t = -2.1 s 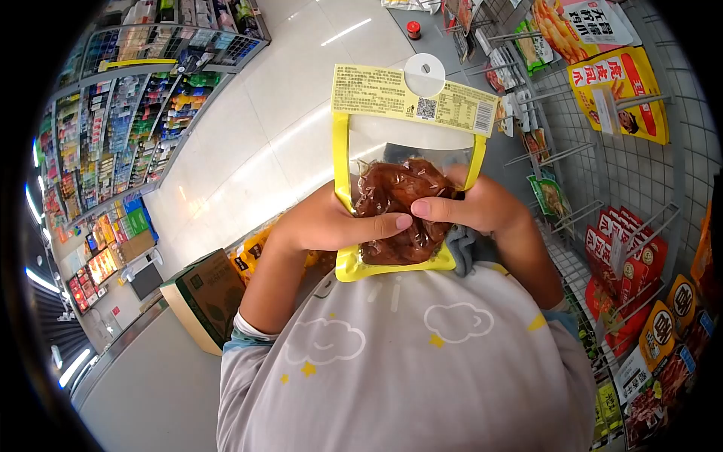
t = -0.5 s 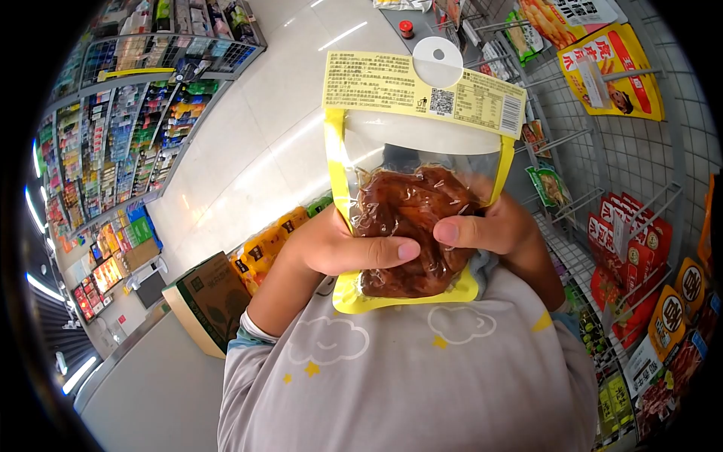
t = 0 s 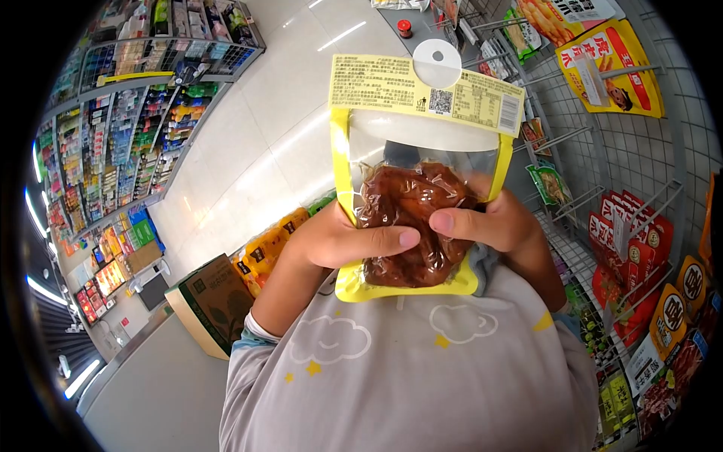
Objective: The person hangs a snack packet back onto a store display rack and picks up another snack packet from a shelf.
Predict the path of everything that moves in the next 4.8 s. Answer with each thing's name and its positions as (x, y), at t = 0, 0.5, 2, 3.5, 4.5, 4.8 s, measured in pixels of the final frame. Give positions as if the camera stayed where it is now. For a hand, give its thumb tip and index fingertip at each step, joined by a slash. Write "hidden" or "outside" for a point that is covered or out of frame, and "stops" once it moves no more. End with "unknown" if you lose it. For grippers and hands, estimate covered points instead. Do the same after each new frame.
yellow-edged braised meat snack packet: (420, 181) (423, 152) (414, 157) (425, 168) (421, 170) (417, 165)
gray and purple cloth: (482, 266) (471, 245) (465, 249) (475, 253) stops
left hand: (412, 238)/(434, 194) (397, 184)/(407, 165) (392, 185)/(401, 170) (388, 169)/(399, 186) (382, 173)/(399, 185) (381, 167)/(402, 181)
right hand: (439, 221)/(410, 200) (426, 199)/(422, 178) (417, 201)/(411, 177) (433, 211)/(410, 184) stops

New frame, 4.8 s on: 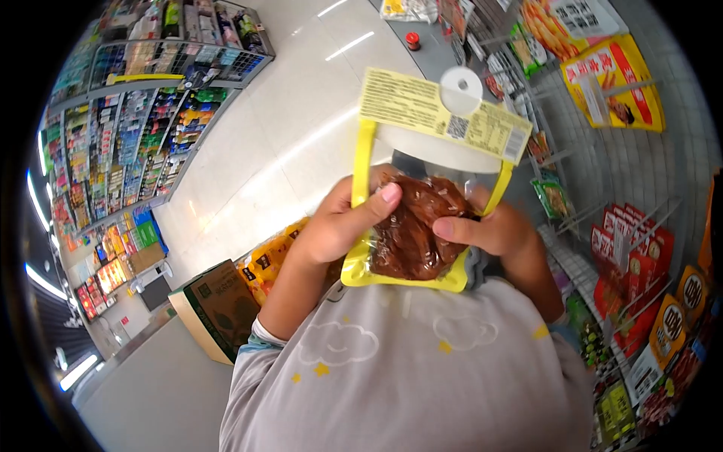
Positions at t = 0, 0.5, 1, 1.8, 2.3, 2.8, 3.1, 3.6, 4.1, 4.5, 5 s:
yellow-edged braised meat snack packet: (427, 183) (398, 129) (313, 7) outside outside outside outside (336, 1) outside (338, 6) outside
gray and purple cloth: (478, 267) (473, 233) (447, 134) outside outside outside (269, 16) (316, 64) (360, 116) outside (307, 42)
left hand: (393, 184)/(412, 197) (349, 119)/(398, 116) (256, 9)/outside outside outside outside outside outside outside outside/(360, 3) outside
right hand: (437, 230)/(414, 200) (489, 168)/(458, 146) (429, 145)/(459, 99) outside outside outside (236, 28)/outside (353, 49)/(346, 44) (381, 71)/(398, 68) outside (328, 35)/(315, 33)

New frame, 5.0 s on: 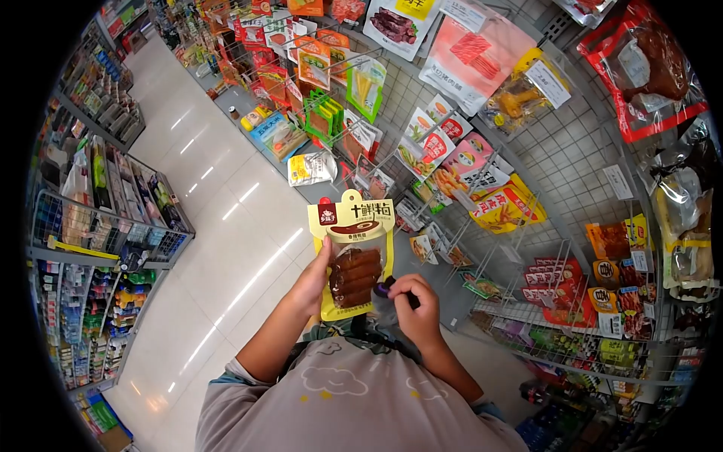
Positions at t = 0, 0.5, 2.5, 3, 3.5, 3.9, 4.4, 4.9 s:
yellow-edged braised meat snack packet: (355, 258) (370, 267) (380, 282) (384, 283) (433, 315) (502, 304) (529, 295) (532, 294)
gray and purple cloth: (390, 301) (415, 326) hidden hidden hidden hidden hidden hidden
left hand: (326, 236)/(363, 245) (342, 241)/(370, 255) (376, 281)/(378, 270) (376, 288)/(378, 271) (430, 307)/(434, 305) (493, 298)/(493, 295) (527, 291)/(522, 287) (531, 289)/(529, 284)
right hand: (400, 294)/(397, 296) (410, 285)/(396, 285) (398, 303)/(388, 297) (398, 307)/(389, 302) (437, 337)/(444, 317) (470, 363)/(473, 346) (505, 369)/(502, 364) (501, 363)/(497, 362)

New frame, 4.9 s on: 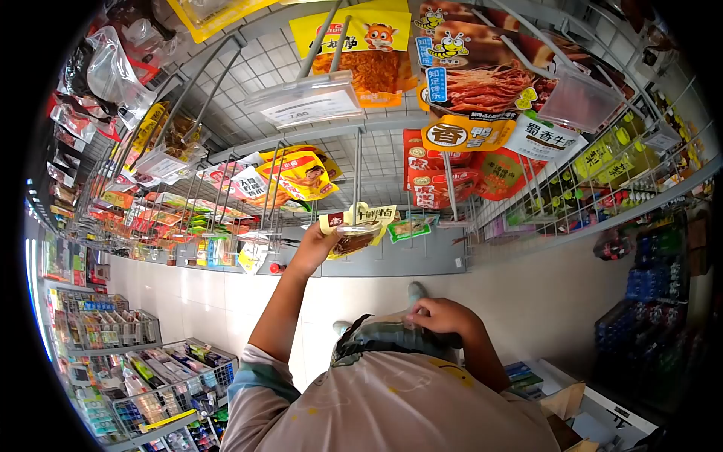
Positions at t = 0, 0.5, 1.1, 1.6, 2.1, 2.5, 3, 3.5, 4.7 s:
yellow-edged braised meat snack packet: (357, 229) (356, 218) (351, 206) (351, 206) (351, 206) hidden hidden hidden hidden
gray and purple cloth: hidden hidden (343, 319) (243, 341) (208, 358) (178, 342) (169, 360) (144, 353) (140, 330)
left hand: (344, 230)/(347, 223) (339, 233)/(336, 217) (333, 328)/(333, 305) (232, 339)/(228, 335) (200, 356)/(197, 354) (185, 353)/(181, 352) (163, 368)/(162, 368) (146, 361)/(147, 359) (144, 422)/(142, 418)
right hand: (411, 319)/(417, 315) (405, 319)/(414, 317) (337, 292)/(340, 289) (247, 343)/(244, 322) (217, 368)/(221, 361) (199, 345)/(207, 344) (175, 355)/(180, 354) (142, 346)/(143, 345) (152, 347)/(156, 340)

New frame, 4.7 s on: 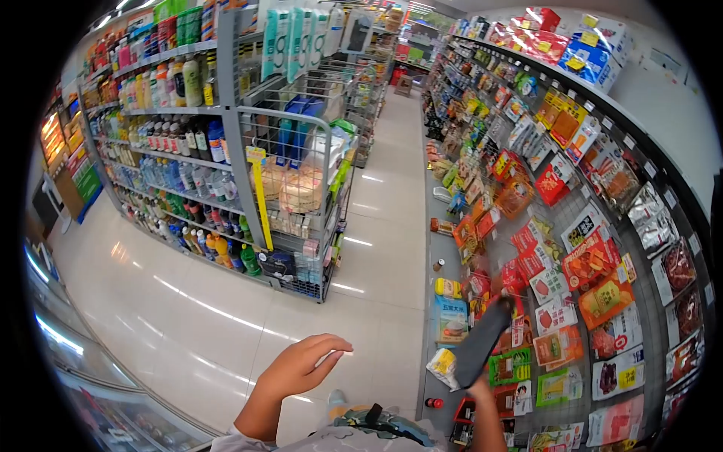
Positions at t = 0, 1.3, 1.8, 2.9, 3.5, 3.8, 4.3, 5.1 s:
gray and purple cloth: (481, 342) (385, 337) (422, 290) (451, 201) (474, 184) (485, 183) (489, 184) (494, 190)
left hand: (341, 357)/(349, 350) (469, 292)/(473, 253) (383, 185)/(404, 173) (446, 209)/(447, 214) (473, 185)/(476, 187) (486, 177)/(491, 183) (489, 183)/(495, 186) (494, 187)/(499, 190)
right hand: (458, 366)/(458, 362) (421, 235)/(407, 229) (416, 288)/(411, 295) (459, 193)/(464, 189) (477, 181)/(484, 181) (486, 184)/(490, 190) (492, 184)/(496, 191) (494, 190)/(497, 197)

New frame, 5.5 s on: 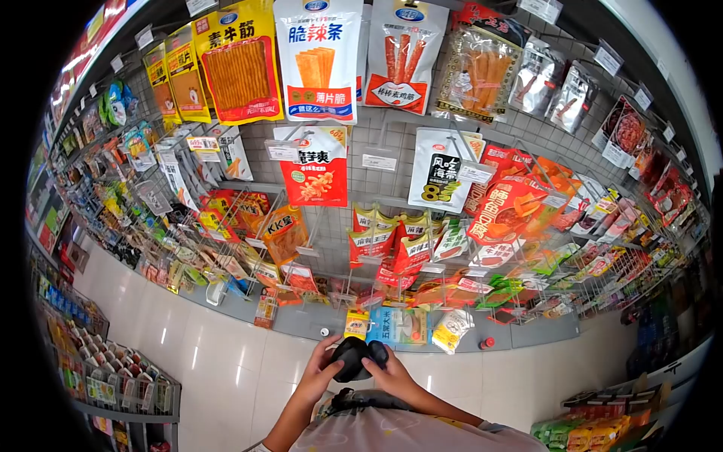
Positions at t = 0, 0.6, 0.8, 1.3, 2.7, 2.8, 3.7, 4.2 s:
gray and purple cloth: (357, 358) (358, 355) (359, 355) (362, 352) (357, 373) (356, 376) (359, 385) (358, 387)
left hand: (343, 364)/(339, 336) (337, 352)/(333, 349) (336, 353)/(332, 355) (341, 370)/(340, 367) (348, 378)/(347, 372) stops
right hand: (364, 361)/(368, 346) (366, 358)/(367, 346) (367, 356)/(369, 346) (375, 351)/(378, 344) (353, 373)/(356, 371) (354, 370)/(358, 371) (355, 373)/(356, 373) (354, 373)/(352, 372)

